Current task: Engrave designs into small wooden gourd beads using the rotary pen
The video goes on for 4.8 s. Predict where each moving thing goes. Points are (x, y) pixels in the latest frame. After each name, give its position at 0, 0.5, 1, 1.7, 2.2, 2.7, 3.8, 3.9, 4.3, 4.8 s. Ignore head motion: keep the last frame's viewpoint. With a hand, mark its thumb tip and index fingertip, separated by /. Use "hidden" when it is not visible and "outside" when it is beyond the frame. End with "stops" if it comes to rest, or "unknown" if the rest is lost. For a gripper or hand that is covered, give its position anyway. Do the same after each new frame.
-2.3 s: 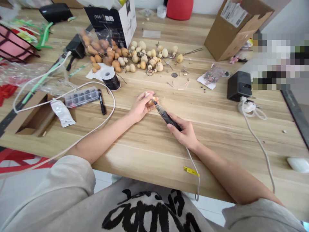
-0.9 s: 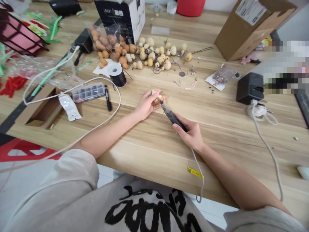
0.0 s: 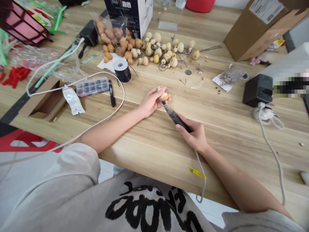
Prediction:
black corded rotary pen: (176, 118) (178, 116) (178, 117) (178, 116) (177, 117) (176, 118) (177, 118) (175, 118) (179, 117) (181, 115)

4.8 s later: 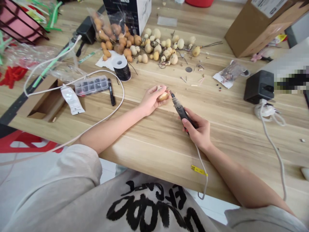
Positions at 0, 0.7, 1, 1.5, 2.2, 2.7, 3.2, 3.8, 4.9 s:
right hand: (182, 119)/(182, 109) (182, 121)/(181, 108) (178, 124)/(181, 106) stops

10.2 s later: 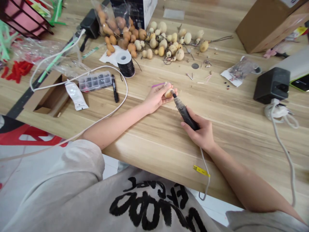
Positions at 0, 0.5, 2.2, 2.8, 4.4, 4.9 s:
small pale gourd: (168, 92) (168, 92) (164, 106) (165, 100) (161, 91) (161, 91)
black corded rotary pen: (185, 114) (185, 114) (194, 124) (188, 118) (150, 167) (149, 169)
left hand: (172, 79)/(173, 87) (171, 79)/(173, 88) (194, 80)/(180, 110) (181, 75)/(174, 94) (168, 75)/(163, 87) (168, 74)/(163, 87)
right hand: (182, 123)/(184, 108) (183, 123)/(184, 107) (182, 123)/(182, 107) (182, 123)/(183, 106) (168, 181)/(155, 169) (169, 176)/(162, 171)

